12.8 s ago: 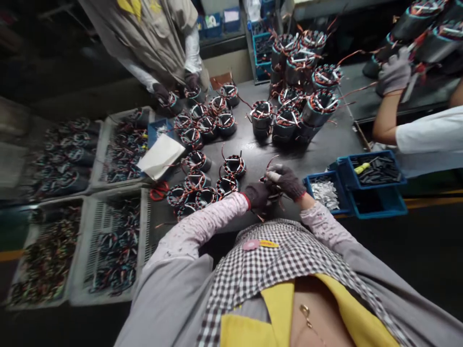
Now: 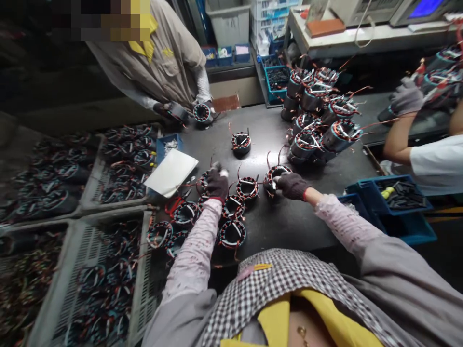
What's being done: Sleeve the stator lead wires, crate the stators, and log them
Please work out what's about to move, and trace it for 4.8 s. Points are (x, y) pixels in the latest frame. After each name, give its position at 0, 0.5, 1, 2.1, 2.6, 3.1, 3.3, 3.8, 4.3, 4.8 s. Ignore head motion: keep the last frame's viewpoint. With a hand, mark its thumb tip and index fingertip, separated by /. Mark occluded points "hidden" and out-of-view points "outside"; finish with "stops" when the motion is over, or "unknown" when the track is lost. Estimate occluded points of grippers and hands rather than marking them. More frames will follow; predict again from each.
black stator with red lead wires: hidden (287, 211) (299, 218) (300, 220) (307, 224) (297, 217) (293, 216) (294, 218) (296, 218) (313, 227)
left hand: (225, 171)/(224, 165) (285, 210)/(284, 191) (303, 232)/(299, 216) (294, 223)/(296, 213) unknown

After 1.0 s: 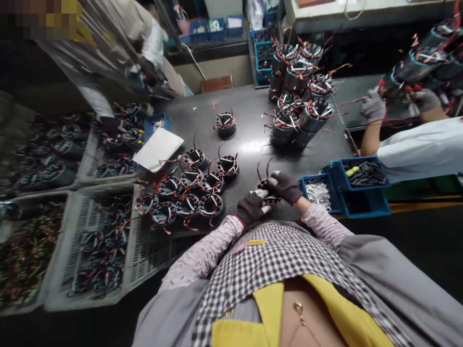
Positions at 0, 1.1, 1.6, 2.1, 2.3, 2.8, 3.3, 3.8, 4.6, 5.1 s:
left hand: (269, 206)/(269, 192) (263, 198)/(267, 191) unknown
right hand: (265, 183)/(265, 183) (282, 159)/(278, 164) (263, 186)/(262, 184) (318, 193)/(318, 192) (322, 197)/(322, 196) (350, 186)/(351, 186) (361, 192)/(359, 191) (285, 189)/(285, 188) (282, 200)/(283, 201) (282, 196)/(285, 198)

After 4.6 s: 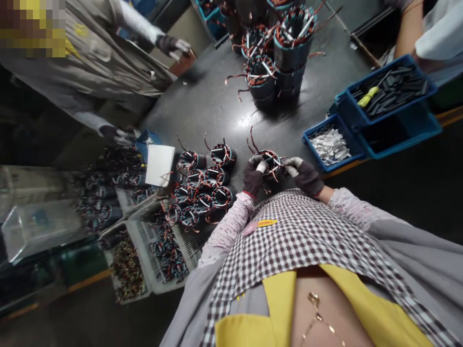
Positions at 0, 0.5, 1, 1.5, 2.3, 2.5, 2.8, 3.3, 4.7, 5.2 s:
left hand: (269, 159)/(264, 160) (267, 160)/(264, 158) (269, 160)/(265, 159) (269, 158)/(265, 157) (261, 155)/(251, 153) unknown
right hand: (284, 169)/(287, 169) (283, 165)/(288, 165) (275, 168)/(283, 171) (289, 170)/(289, 164) (285, 148)/(283, 148) (290, 158)/(287, 158) (285, 155)/(283, 156) (283, 153)/(281, 153) (292, 160)/(290, 160) (284, 165)/(283, 167)

